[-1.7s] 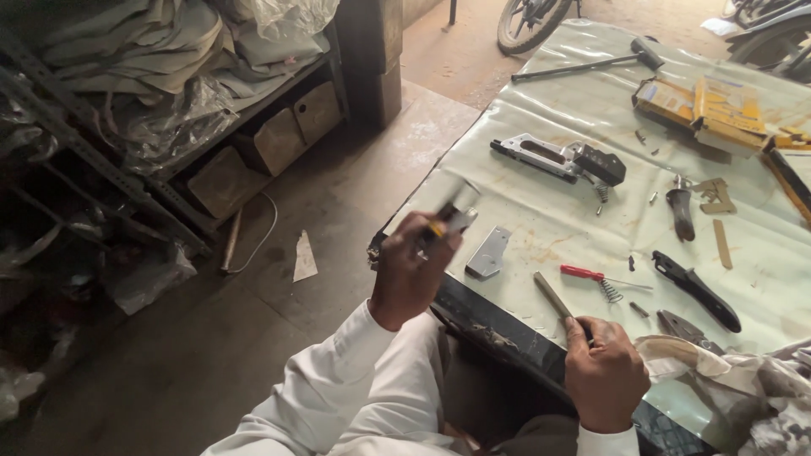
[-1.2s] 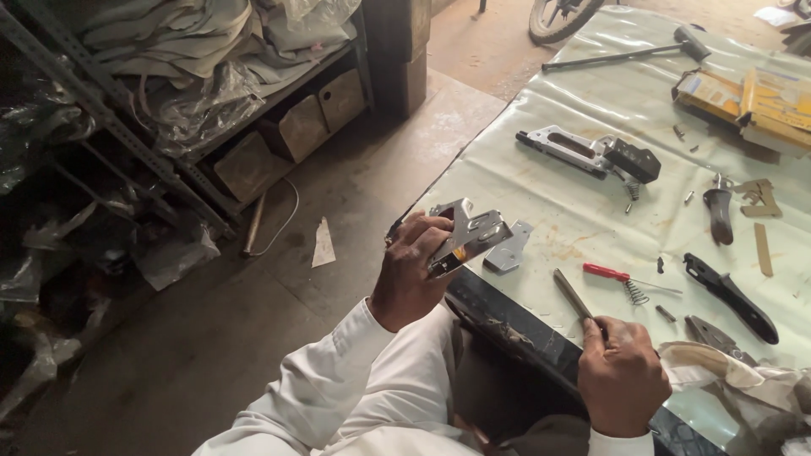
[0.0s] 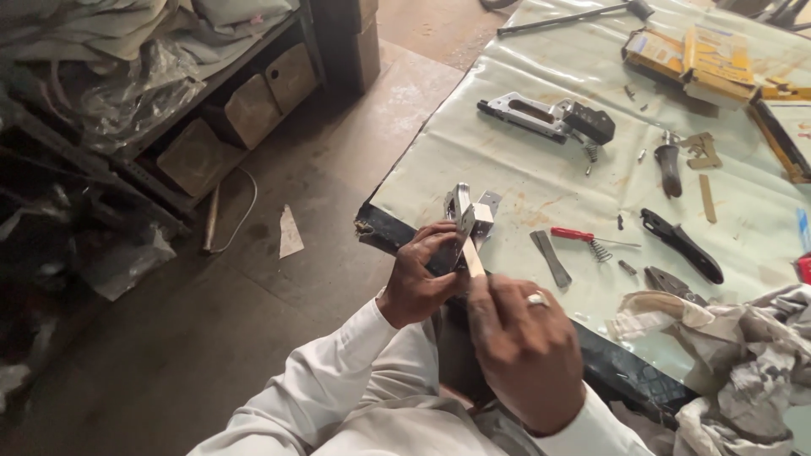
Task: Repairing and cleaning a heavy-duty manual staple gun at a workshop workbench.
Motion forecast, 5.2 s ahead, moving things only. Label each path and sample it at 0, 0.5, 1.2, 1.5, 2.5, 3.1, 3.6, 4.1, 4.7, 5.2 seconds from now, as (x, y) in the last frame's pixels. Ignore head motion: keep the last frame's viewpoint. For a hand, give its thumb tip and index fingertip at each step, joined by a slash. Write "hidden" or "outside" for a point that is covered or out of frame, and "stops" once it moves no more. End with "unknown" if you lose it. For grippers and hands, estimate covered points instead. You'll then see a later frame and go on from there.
chrome staple gun body: (465, 218) (466, 213) (472, 210) (469, 208) (477, 211) (469, 200) (473, 204) (476, 196) (491, 191) (486, 193)
flat metal strip: (473, 260) (470, 241) (477, 232) (474, 226) (473, 232) (461, 219) (469, 220) (474, 209) (494, 212) (494, 217)
stained white rag: (729, 361) (729, 361) (729, 361) (729, 361) (729, 361) (729, 361) (770, 359) (677, 387) (598, 367) (450, 369)
dark-handled pliers: (670, 286) (670, 286) (670, 286) (670, 286) (670, 286) (670, 286) (670, 286) (682, 296) (681, 305) (510, 273)
left hand: (469, 274)/(465, 240) (470, 269)/(463, 235) (477, 270)/(475, 232) (476, 265)/(473, 225) (459, 242)/(471, 237) (447, 224)/(461, 224) (461, 229)/(472, 227) (464, 220)/(468, 216) (491, 225)/(493, 220) (489, 233)/(489, 215)
right hand: (487, 308)/(481, 275) (482, 298)/(471, 254) (484, 278)/(477, 235) (477, 271)/(473, 227) (473, 248)/(488, 230) (505, 262)/(516, 243) (693, 369)/(698, 359) (701, 326)/(716, 315) (646, 329)/(652, 306) (499, 299)/(510, 276)

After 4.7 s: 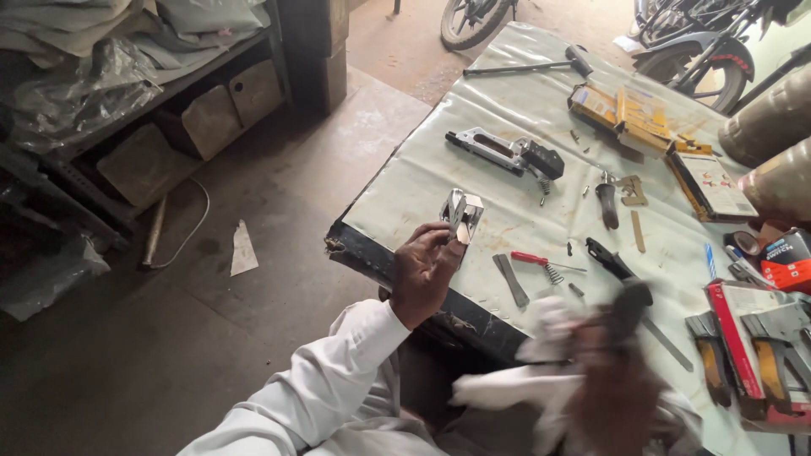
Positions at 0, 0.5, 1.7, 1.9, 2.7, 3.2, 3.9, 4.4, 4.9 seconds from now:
chrome staple gun body: (461, 214) (449, 217) (459, 225) (463, 226) (447, 220) (447, 222) (437, 233) (432, 229) (425, 225)
flat metal strip: (464, 233) (465, 237) (467, 249) (469, 250) (449, 241) (454, 246) (439, 250) (435, 249) (426, 245)
stained white rag: (558, 374) (427, 378) (427, 378) (427, 378) (541, 416) (651, 417) stops
dark-handled pliers: (623, 317) (482, 288) (481, 309) (481, 306) (624, 322) (657, 344) stops
left hand: (461, 245)/(461, 241) (461, 251)/(460, 236) (465, 261)/(462, 245) (466, 261)/(461, 246) (451, 253)/(448, 239) (453, 253)/(445, 238) (437, 277)/(432, 251) (435, 283)/(428, 247) (428, 276)/(424, 242)
right hand: (595, 340)/(599, 320) (469, 313)/(480, 291) (470, 325)/(480, 303) (471, 322)/(481, 299) (606, 347)/(615, 357) (567, 314)/(575, 305) (446, 286)/(442, 248) (433, 281)/(435, 247) (428, 276)/(428, 249)

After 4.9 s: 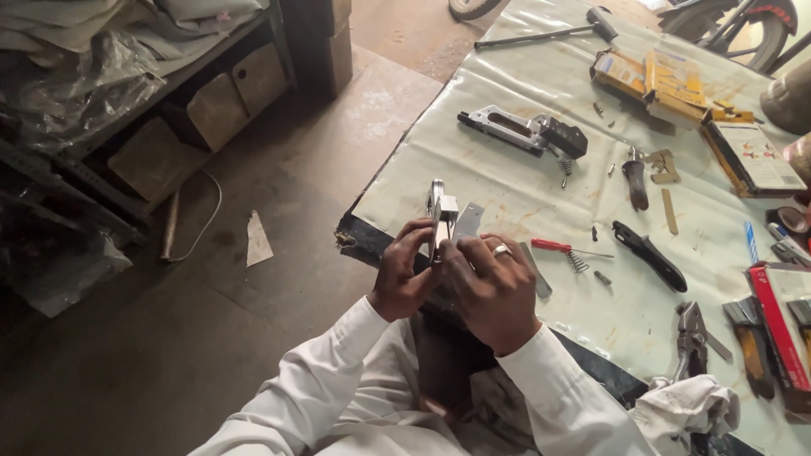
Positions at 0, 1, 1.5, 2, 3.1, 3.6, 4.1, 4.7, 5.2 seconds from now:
chrome staple gun body: (441, 215) (437, 204) (554, 226) (729, 219) (726, 231) (724, 249) stops
flat metal strip: (442, 236) (540, 267) (544, 272) (549, 277) stops
stained white rag: (684, 412) (684, 412) (684, 412) (684, 412) (684, 412) (684, 412) (712, 447) outside outside
grey steel staple gun body: (503, 129) (503, 129) (503, 129) (508, 127) (472, 146) (379, 222) (381, 231) stops
left hand: (444, 266)/(439, 230) (449, 248)/(443, 215) (514, 288)/(538, 254) (489, 127)/(495, 111) (439, 164)/(442, 150) (349, 243)/(354, 231) (349, 256)/(352, 239) (357, 258)/(361, 244) (367, 231)/(362, 215)
right hand: (445, 268)/(445, 241) (560, 300)/(560, 285) (567, 264)/(560, 247) (744, 225)/(732, 229) (759, 255)/(759, 251) unknown

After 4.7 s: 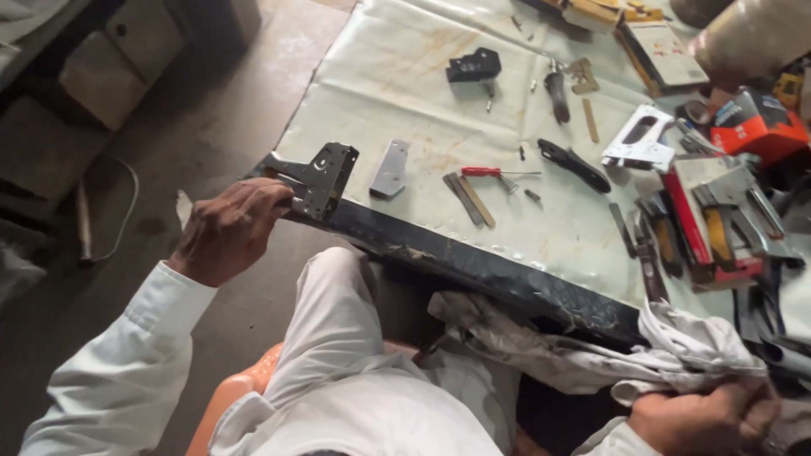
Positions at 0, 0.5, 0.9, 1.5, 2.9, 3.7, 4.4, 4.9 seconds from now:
stained white rag: (665, 355) (721, 362) (750, 405) (572, 316) (372, 237) (422, 271) (381, 299) (398, 255)
grey steel staple gun body: (314, 180) (313, 182) (287, 173) (290, 148) (316, 193) (406, 203) (356, 220) (300, 195)
left hand: (285, 210)/(284, 193) (292, 181)/(285, 165) (270, 154)/(265, 164) (225, 105)/(246, 133) (240, 136)/(283, 158) (361, 163)/(402, 198) (358, 200)/(361, 226) (240, 164)/(269, 170)
right hand: (723, 367)/(748, 380) outside (769, 387)/(779, 398) (467, 273)/(476, 262) (362, 239)/(361, 218) (435, 245)/(436, 219) (391, 252)/(386, 252) (401, 254)/(396, 233)

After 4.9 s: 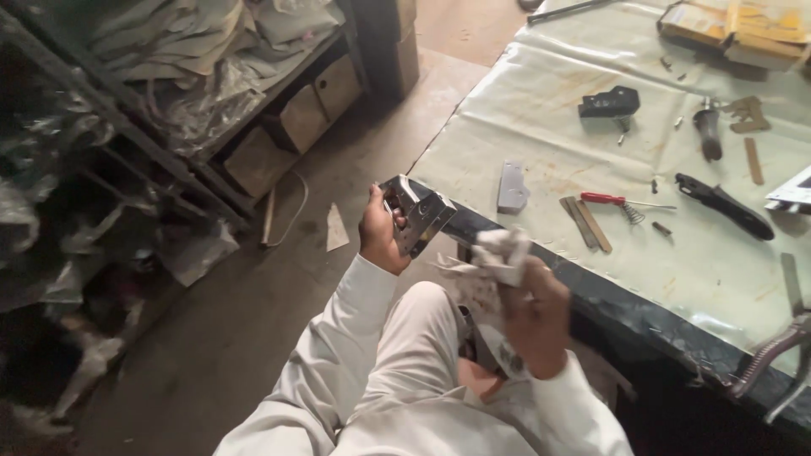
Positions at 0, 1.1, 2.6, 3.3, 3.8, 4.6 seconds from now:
stained white rag: (492, 272) (455, 269) (469, 274) (454, 264) (462, 256) (446, 254)
grey steel staple gun body: (416, 213) (417, 223) (419, 220) (418, 206) (436, 183) (450, 170)
small red screwdriver: (611, 200) (611, 200) (611, 200) (626, 172) (508, 246) (475, 225)
left hand: (374, 183)/(395, 190) (405, 221)/(431, 218) (423, 226)/(441, 226) (418, 204)/(434, 209) (435, 182)/(444, 186) (450, 149)/(451, 166)
right hand: (495, 272)/(492, 252) (465, 287)/(464, 263) (496, 253)/(500, 240) (617, 182)/(621, 177) (513, 265)/(514, 244) (472, 238)/(476, 223)

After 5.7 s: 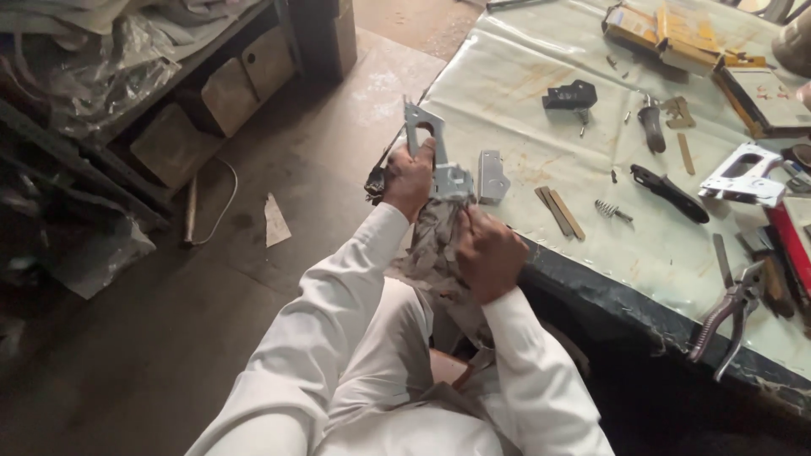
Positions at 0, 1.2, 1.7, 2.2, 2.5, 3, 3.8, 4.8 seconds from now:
stained white rag: (433, 243) (428, 241) (425, 242) (423, 236) (418, 245) (434, 251) (433, 241) (449, 257)
grey steel staple gun body: (435, 155) (423, 153) (419, 160) (416, 154) (418, 155) (426, 149) (417, 147) (415, 139)
small red screwdriver: (471, 209) (465, 225) (457, 221) (461, 207) (456, 204) (465, 200) (477, 208) hidden
right hand: (461, 217)/(464, 216) (466, 229)/(471, 223) (450, 228)/(456, 227) (459, 217)/(466, 205) (452, 219)/(456, 208) (464, 211)/(468, 200) (471, 210)/(475, 206) (461, 181)/(458, 160)

